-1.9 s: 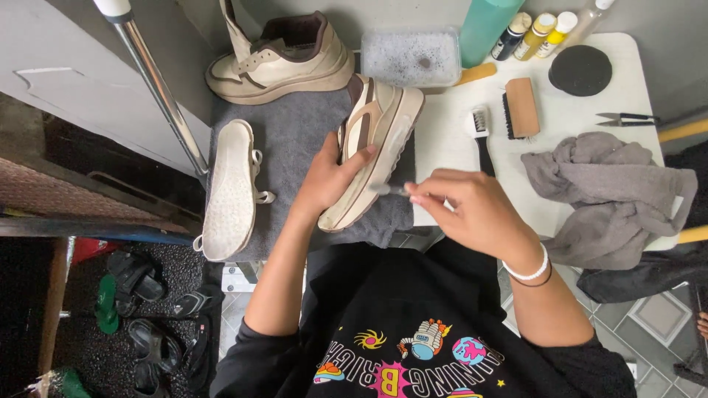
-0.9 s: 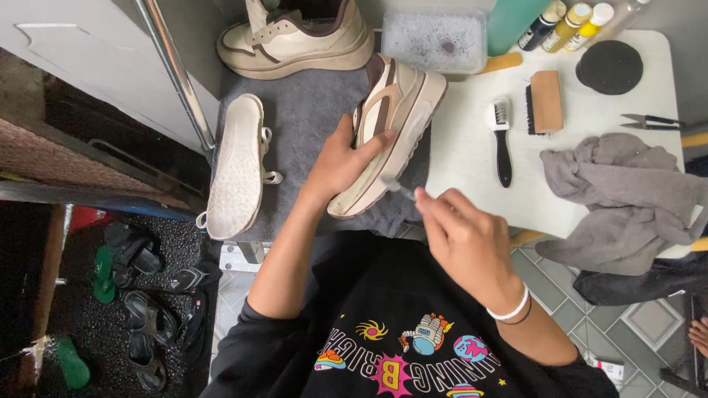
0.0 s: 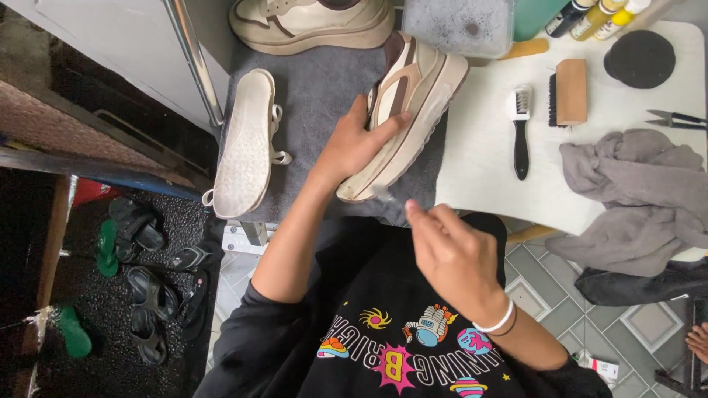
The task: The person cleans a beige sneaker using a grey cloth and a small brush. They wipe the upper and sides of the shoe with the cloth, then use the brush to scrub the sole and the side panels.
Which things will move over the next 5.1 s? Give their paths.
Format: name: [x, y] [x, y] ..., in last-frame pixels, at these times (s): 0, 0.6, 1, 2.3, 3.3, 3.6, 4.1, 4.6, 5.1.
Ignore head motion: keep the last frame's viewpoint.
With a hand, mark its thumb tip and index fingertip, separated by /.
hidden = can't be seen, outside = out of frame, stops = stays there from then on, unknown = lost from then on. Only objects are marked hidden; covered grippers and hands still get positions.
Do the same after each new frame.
small grey toothbrush: [403, 205] [393, 215] [411, 197] [437, 154] [447, 129] [452, 122] [452, 123] [470, 100] [458, 108]
left hand: [415, 116]/[381, 110] [414, 115]/[381, 109] [415, 114]/[380, 110] [403, 110]/[369, 108] [407, 109]/[376, 110] [408, 110]/[378, 111] [401, 113]/[374, 115] [406, 106]/[378, 110] [403, 103]/[372, 103]
right hand: [412, 217]/[409, 219] [403, 226]/[401, 225] [422, 206]/[418, 213] [448, 160]/[439, 166] [461, 137]/[450, 136] [468, 130]/[459, 131] [470, 133]/[461, 141] [478, 112]/[471, 121] [467, 130]/[458, 117]

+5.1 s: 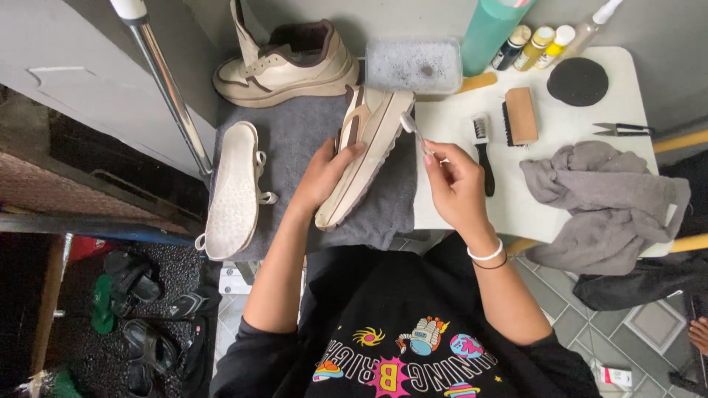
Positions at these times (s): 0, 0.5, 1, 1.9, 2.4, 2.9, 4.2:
beige sneaker with brown trim: [366, 154] [369, 154] [375, 155] [382, 159] stops
small grey toothbrush: [420, 139] [413, 170] [400, 210] [407, 211] [403, 221] [407, 217] [415, 194]
left hand: [369, 141]/[345, 142] [373, 145]/[352, 144] [380, 155]/[356, 153] [392, 165]/[359, 154] [393, 166]/[353, 149] [391, 165]/[357, 152] [392, 161]/[359, 155]
right hand: [431, 157]/[422, 147] [426, 181]/[415, 181] [414, 222]/[406, 223] [425, 221]/[418, 228] [421, 230]/[414, 233] [427, 226]/[419, 232] [435, 205]/[426, 207]

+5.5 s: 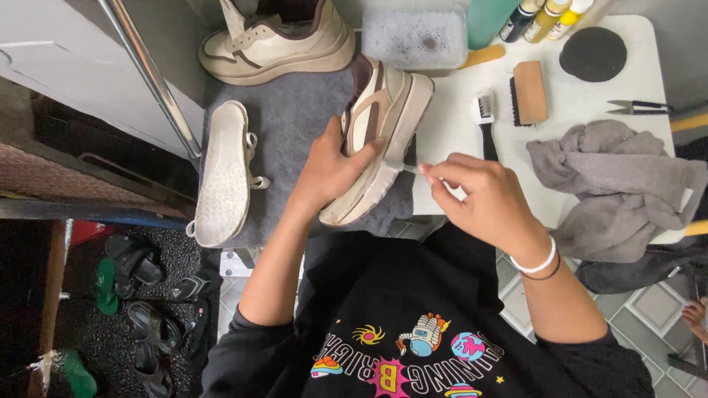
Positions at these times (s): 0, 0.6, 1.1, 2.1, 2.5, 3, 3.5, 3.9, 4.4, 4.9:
small grey toothbrush: [415, 169] [417, 160] [431, 127] [419, 158] [414, 163] [377, 220] [367, 228] [382, 213] [438, 117] [406, 182]
left hand: [384, 144]/[355, 141] [383, 140]/[354, 135] [386, 139]/[355, 132] [381, 133]/[348, 128] [381, 131]/[350, 125] [377, 132]/[353, 132] [373, 133]/[352, 136] [379, 134]/[354, 134] [385, 137]/[351, 128] [384, 140]/[353, 132]
right hand: [436, 181]/[425, 184] [436, 171]/[428, 175] [447, 138]/[440, 141] [432, 168]/[424, 172] [429, 177]/[422, 181] [393, 235]/[383, 229] [383, 240]/[376, 236] [396, 225]/[392, 228] [452, 126]/[446, 129] [422, 194]/[414, 197]

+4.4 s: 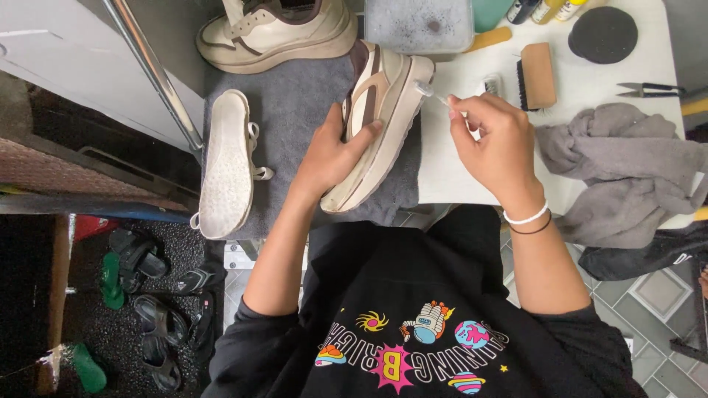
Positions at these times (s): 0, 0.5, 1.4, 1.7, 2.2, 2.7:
small grey toothbrush: [442, 101] [412, 168] [433, 106] [409, 151] [431, 138] [429, 112]
left hand: [390, 122]/[353, 114] [389, 126]/[356, 119] [382, 115]/[355, 113] [381, 113]/[351, 109] [376, 114]/[354, 117] [387, 118]/[350, 111]
right hand: [457, 110]/[451, 113] [428, 180]/[420, 184] [441, 122]/[435, 119] [417, 164]/[409, 163] [443, 153]/[433, 148] [441, 129]/[433, 124]

